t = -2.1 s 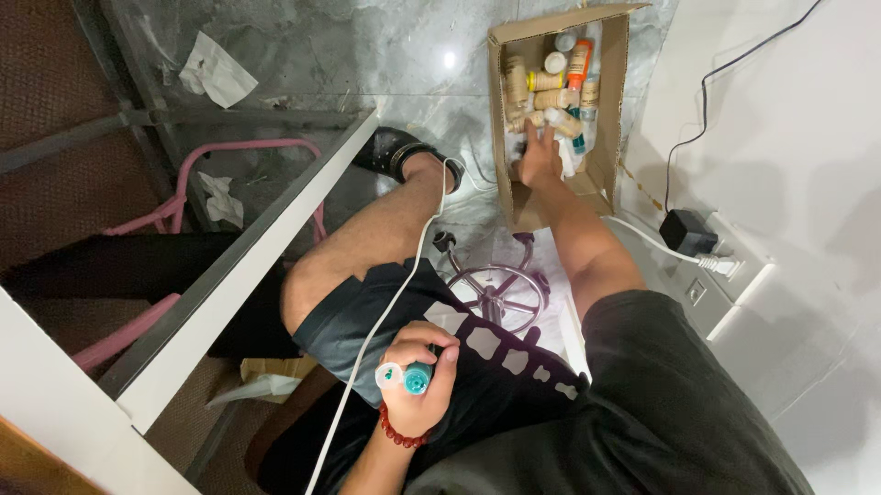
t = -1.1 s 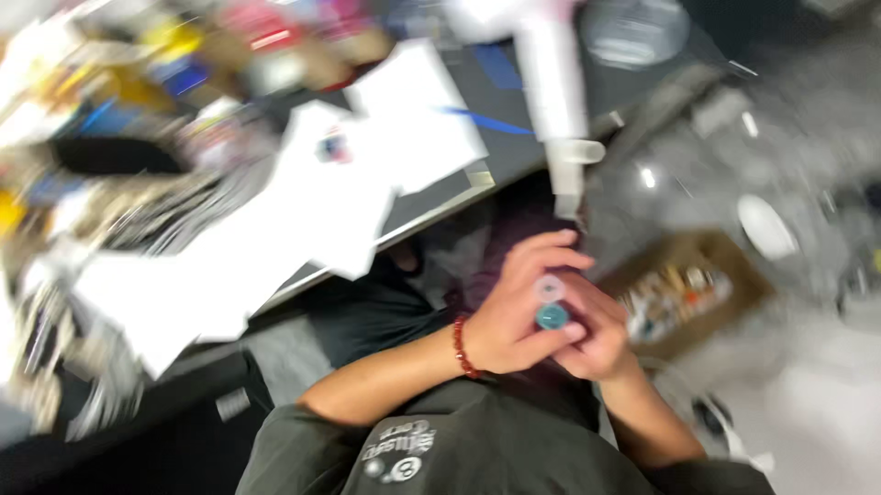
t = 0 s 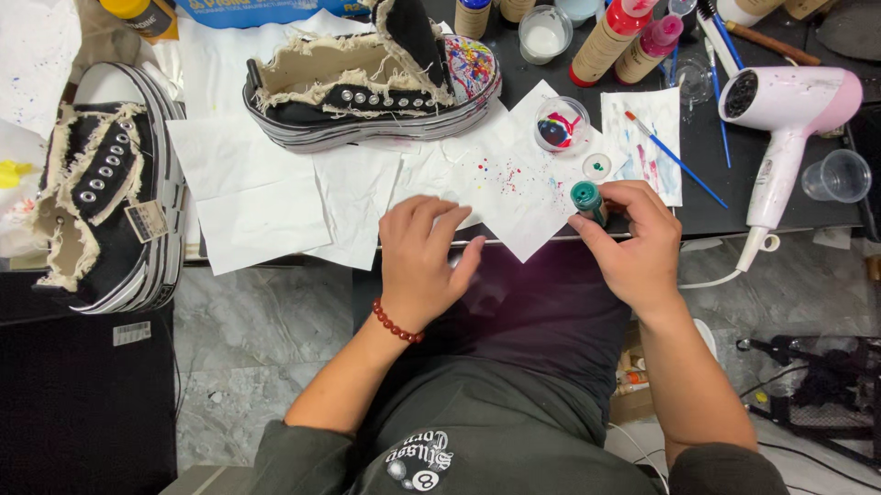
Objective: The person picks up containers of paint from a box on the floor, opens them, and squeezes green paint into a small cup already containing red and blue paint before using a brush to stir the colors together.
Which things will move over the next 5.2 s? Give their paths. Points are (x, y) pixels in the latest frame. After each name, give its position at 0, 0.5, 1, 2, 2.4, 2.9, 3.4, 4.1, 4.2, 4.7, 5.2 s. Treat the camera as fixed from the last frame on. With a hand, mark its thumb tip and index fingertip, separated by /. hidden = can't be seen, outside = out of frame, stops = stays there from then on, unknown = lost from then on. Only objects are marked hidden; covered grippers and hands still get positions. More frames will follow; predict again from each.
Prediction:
green paint bottle with flip cap: (589, 202) (579, 187) (573, 181) (507, 232) (478, 214) (469, 181) (527, 101) (542, 70) (543, 71) (542, 72) (537, 83)
blue paintbrush with red bristles: (676, 159) (676, 159) (676, 159) (676, 159) (662, 152) (668, 132) (675, 139) (671, 175) (670, 176) (670, 178) (600, 163)
left hand: (480, 244)/(467, 214) (512, 224)/(470, 163) (510, 220)/(462, 162) (516, 247)/(501, 210) (499, 231)/(483, 204) (484, 190)/(469, 163) (532, 122)/(537, 84) (534, 77)/(553, 54) (535, 75)/(554, 53) (537, 75)/(553, 54) (534, 93)/(549, 68)
right hand: (577, 220)/(597, 194) (569, 201)/(584, 174) (565, 193)/(580, 166) (512, 246)/(519, 208) (672, 168)/(684, 152) (677, 149)/(674, 142) (690, 115)/(697, 105) (709, 124)/(690, 128) (707, 123)/(687, 129) (708, 132)/(694, 138) (618, 105)/(609, 94)

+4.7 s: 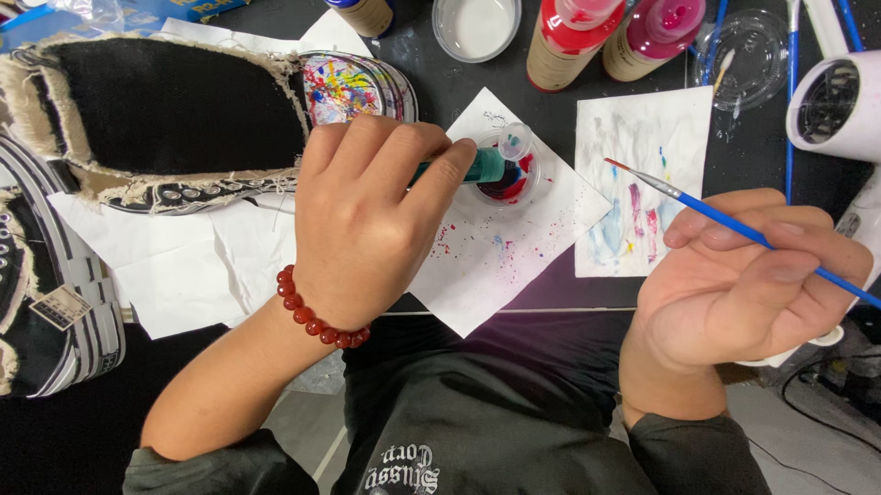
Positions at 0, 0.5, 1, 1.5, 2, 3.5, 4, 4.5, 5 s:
green paint bottle with flip cap: (452, 168) (447, 184) (464, 185) (483, 182) (488, 178) (454, 141) (448, 138) (497, 174) (500, 168)
blue paintbrush with red bristles: (745, 230) (610, 209) (646, 205) (720, 229) (732, 222) (804, 210) (794, 218) (760, 221) (766, 220)
left hand: (446, 171)/(467, 138) (446, 199)/(465, 158) (450, 206)/(470, 167) (451, 196)/(472, 157) (451, 194)/(481, 154) (483, 164)/(439, 99) (438, 110)/(443, 89) (473, 76)/(477, 97) (416, 106)/(483, 147)
right hand: (791, 254)/(767, 237) (599, 212)/(592, 176) (644, 229)/(645, 168) (739, 271)/(729, 207) (754, 267)/(749, 202) (778, 240)/(770, 178) (774, 257)/(768, 190) (761, 274)/(748, 204) (758, 281)/(743, 213)

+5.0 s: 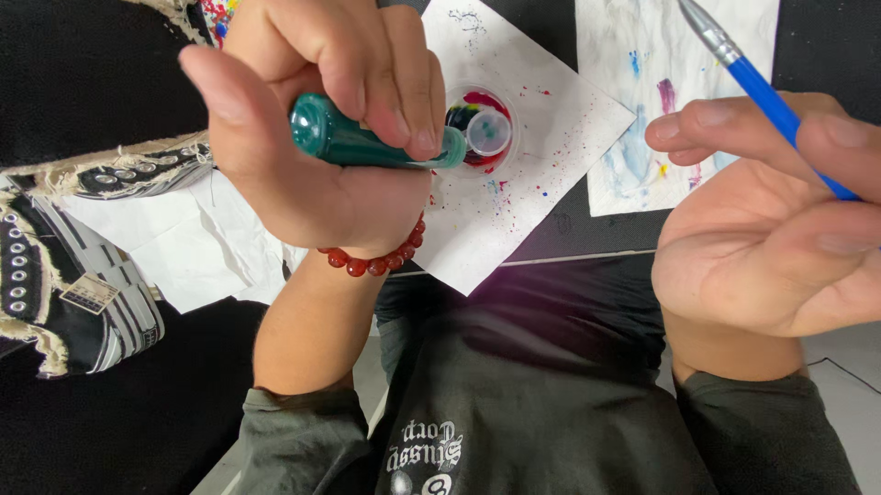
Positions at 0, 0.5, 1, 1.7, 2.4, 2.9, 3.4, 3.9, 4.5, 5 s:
green paint bottle with flip cap: (369, 138) (374, 122) (364, 129) (363, 115) (333, 96) (335, 182) (529, 254) outside outside outside
blue paintbrush with red bristles: (805, 140) (820, 127) (817, 127) (823, 107) (828, 143) (487, 228) (669, 377) outside outside outside
left hand: (171, 95)/(357, 111) (85, 60)/(362, 112) (142, 75)/(350, 113) (165, 38)/(343, 108) (176, 5)/(244, 61) (156, 145)/(185, 133) (387, 286)/(405, 227) (390, 274)/(352, 238) (417, 201)/(327, 123) (430, 199)/(396, 171)
right hand: (812, 234)/(795, 123) (818, 248)/(795, 128) (817, 240)/(781, 126) (837, 231)/(784, 107) (870, 241)/(850, 107) (417, 285)/(484, 229) (519, 320)/(655, 362) (873, 42)/outside outside outside/(479, 25)

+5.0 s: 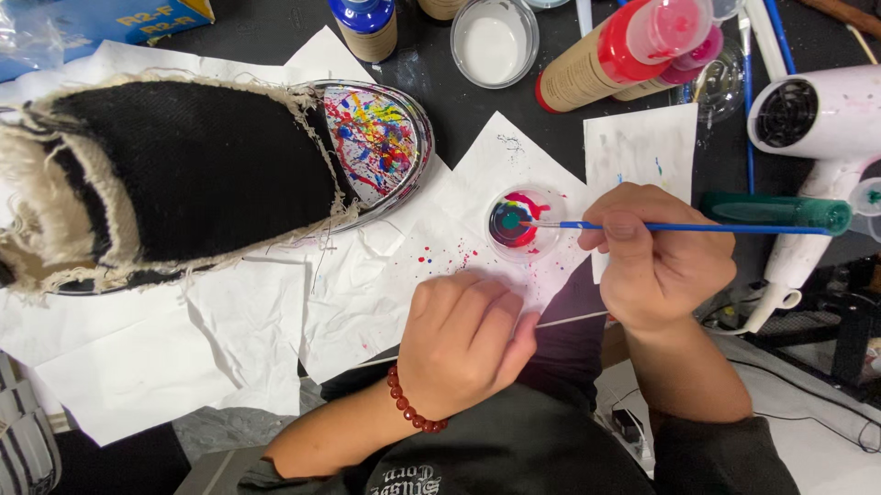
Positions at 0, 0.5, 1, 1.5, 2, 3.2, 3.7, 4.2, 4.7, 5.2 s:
blue paintbrush with red bristles: (677, 227) (650, 208) (647, 209) (644, 210) (643, 216) (652, 226) (646, 240) (543, 430) (352, 462) (313, 429)
left hand: (529, 316)/(518, 297) (531, 309)/(514, 290) (528, 308)/(511, 286) (526, 306)/(508, 286) (526, 306)/(507, 287) (528, 335)/(506, 327) (526, 352)/(503, 343) (467, 479)/(456, 451) (314, 437)/(333, 412) (291, 442)/(284, 369)
right hand: (616, 211)/(603, 216) (587, 186)/(581, 193) (580, 182)/(579, 192) (572, 189)/(578, 198) (570, 188)/(574, 197) (582, 200)/(588, 207) (584, 216)/(587, 218) (517, 405)/(517, 413) (382, 488)/(346, 469) (332, 437)/(331, 428)

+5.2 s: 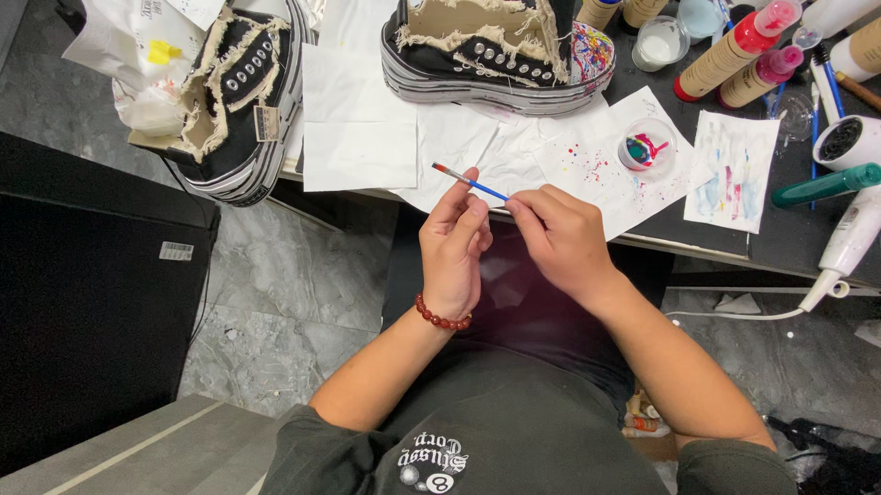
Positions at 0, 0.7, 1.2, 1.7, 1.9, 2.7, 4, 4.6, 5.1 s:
blue paintbrush with red bristles: (501, 197) (509, 197) (477, 166) (492, 136) (491, 150) (523, 199) (731, 171) (723, 148) (720, 151)
left hand: (481, 202)/(476, 168) (479, 201)/(482, 175) (459, 174)/(458, 137) (462, 205)/(470, 181) (453, 202)/(459, 173) (494, 212)/(492, 169) (531, 230)/(514, 243) (588, 218)/(587, 205) (587, 214)/(586, 201)
right hand: (514, 205)/(514, 199) (522, 203)/(524, 201) (489, 179)/(494, 179) (497, 147)/(503, 156) (501, 158)/(506, 163) (532, 207)/(539, 203) (753, 188)/(762, 182) (750, 168)/(743, 151) (748, 166)/(736, 151)

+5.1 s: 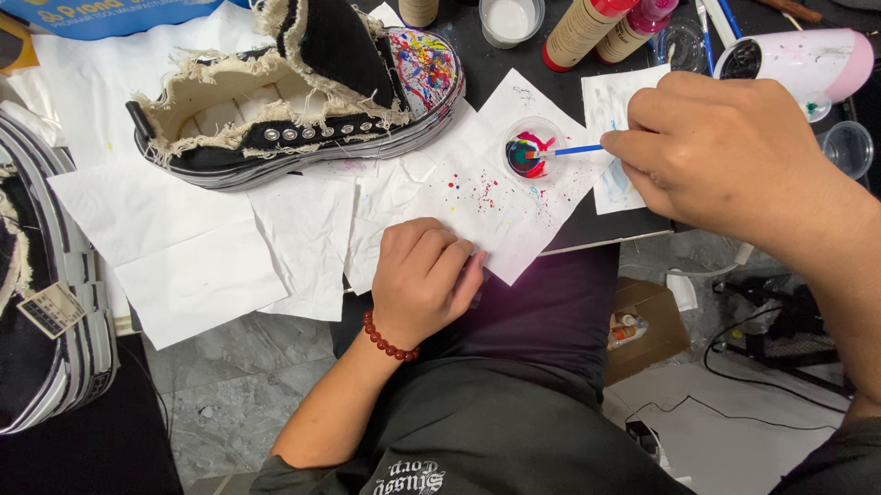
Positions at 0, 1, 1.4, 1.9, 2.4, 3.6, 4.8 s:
blue paintbrush with red bristles: (599, 147) (472, 268) (440, 271) (455, 238) (442, 259) (433, 220) (415, 239)
left hand: (479, 255)/(469, 247) (460, 301)/(459, 245) (423, 271)/(423, 231) (432, 293)/(415, 239) (402, 294)/(396, 238) (433, 312)/(419, 271) (390, 299)/(380, 245)
right hand: (634, 158)/(616, 145) (491, 269)/(492, 267) (463, 278)/(462, 272) (472, 240)/(477, 243) (463, 263)/(465, 265) (447, 228)/(456, 231) (433, 248)/(442, 248)

